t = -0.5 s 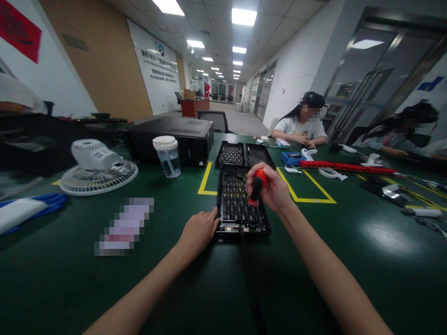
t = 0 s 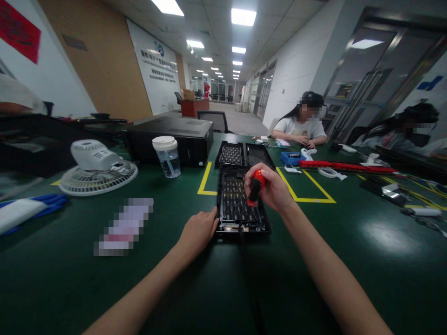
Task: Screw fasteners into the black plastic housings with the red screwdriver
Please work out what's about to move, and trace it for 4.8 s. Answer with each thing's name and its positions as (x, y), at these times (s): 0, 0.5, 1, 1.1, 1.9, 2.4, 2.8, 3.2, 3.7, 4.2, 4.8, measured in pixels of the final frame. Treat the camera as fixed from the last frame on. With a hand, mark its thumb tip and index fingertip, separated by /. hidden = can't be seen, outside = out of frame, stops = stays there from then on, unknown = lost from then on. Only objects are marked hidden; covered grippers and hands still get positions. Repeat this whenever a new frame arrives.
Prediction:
right hand: (262, 171)/(253, 176) (260, 173)/(253, 176) (259, 173)/(252, 176) (259, 173)/(252, 176) (258, 174)/(252, 176) (259, 173)/(254, 175) (258, 175)/(258, 175) (257, 175)/(263, 176) (256, 173)/(266, 176) (259, 169)/(269, 175) (261, 168)/(264, 177)

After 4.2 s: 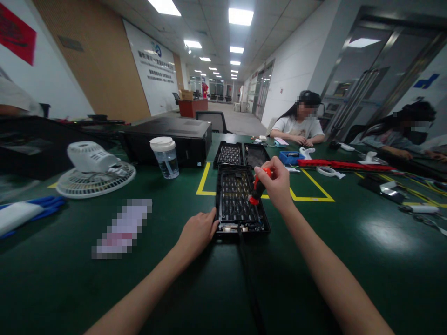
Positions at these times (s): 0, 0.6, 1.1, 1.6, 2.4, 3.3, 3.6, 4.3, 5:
right hand: (256, 169)/(267, 175) (259, 168)/(262, 177) (270, 166)/(255, 174) (261, 169)/(251, 174) (260, 173)/(253, 175) (258, 173)/(252, 176) (256, 174)/(253, 177) (255, 172)/(260, 176) (257, 171)/(264, 177)

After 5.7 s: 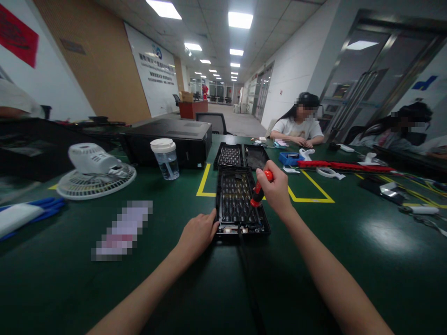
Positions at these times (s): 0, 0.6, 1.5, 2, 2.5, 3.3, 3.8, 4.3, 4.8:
right hand: (259, 171)/(268, 181) (262, 170)/(268, 181) (261, 170)/(261, 181) (267, 173)/(255, 180) (258, 172)/(248, 178) (262, 175)/(257, 178) stops

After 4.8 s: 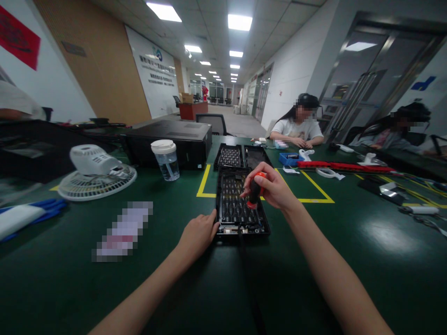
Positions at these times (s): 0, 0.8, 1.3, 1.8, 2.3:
right hand: (256, 178)/(256, 178) (256, 174)/(264, 177) (256, 172)/(266, 177) (256, 171)/(251, 176) (260, 172)/(252, 179)

